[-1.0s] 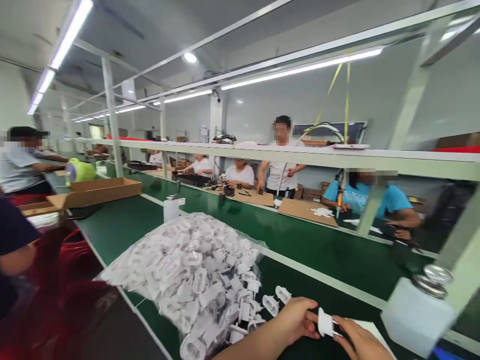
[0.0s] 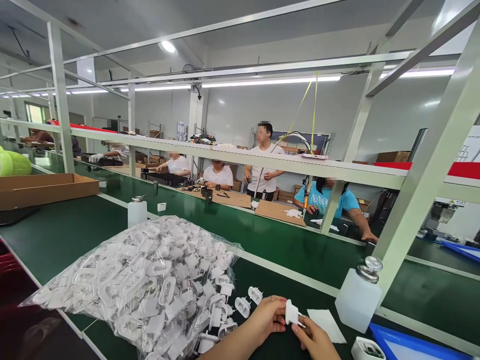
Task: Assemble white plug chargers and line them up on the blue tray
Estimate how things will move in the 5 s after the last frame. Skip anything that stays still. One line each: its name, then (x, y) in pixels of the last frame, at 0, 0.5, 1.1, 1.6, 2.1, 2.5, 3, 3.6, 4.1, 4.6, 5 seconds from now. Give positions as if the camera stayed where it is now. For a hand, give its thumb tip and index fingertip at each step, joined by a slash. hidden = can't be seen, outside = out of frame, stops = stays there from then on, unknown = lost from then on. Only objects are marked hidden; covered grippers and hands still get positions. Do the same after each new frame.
left hand: (285, 301)/(287, 300) (287, 298)/(289, 301) (288, 299)/(289, 305) (289, 300)/(294, 308) (294, 310)/(293, 313) (293, 309)/(293, 313) (293, 317)/(295, 315) (297, 323)/(294, 314) (296, 320)/(296, 316) stops
right hand: (293, 321)/(290, 322) (296, 314)/(294, 315) (300, 312)/(298, 315) (300, 316)/(298, 307) (300, 319)/(294, 308) (297, 319)/(292, 306) (301, 325)/(292, 303) stops

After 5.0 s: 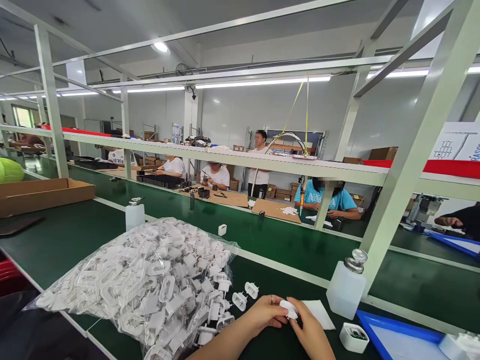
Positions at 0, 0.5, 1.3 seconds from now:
white two-pin plug cap: (289, 309) (289, 310) (279, 309)
white charger body: (222, 230) (222, 230) (249, 232)
left hand: (289, 308)/(287, 306) (286, 306)/(284, 301) (247, 242)/(249, 240)
right hand: (293, 315)/(284, 298) (291, 314)/(284, 299) (279, 312)/(278, 308)

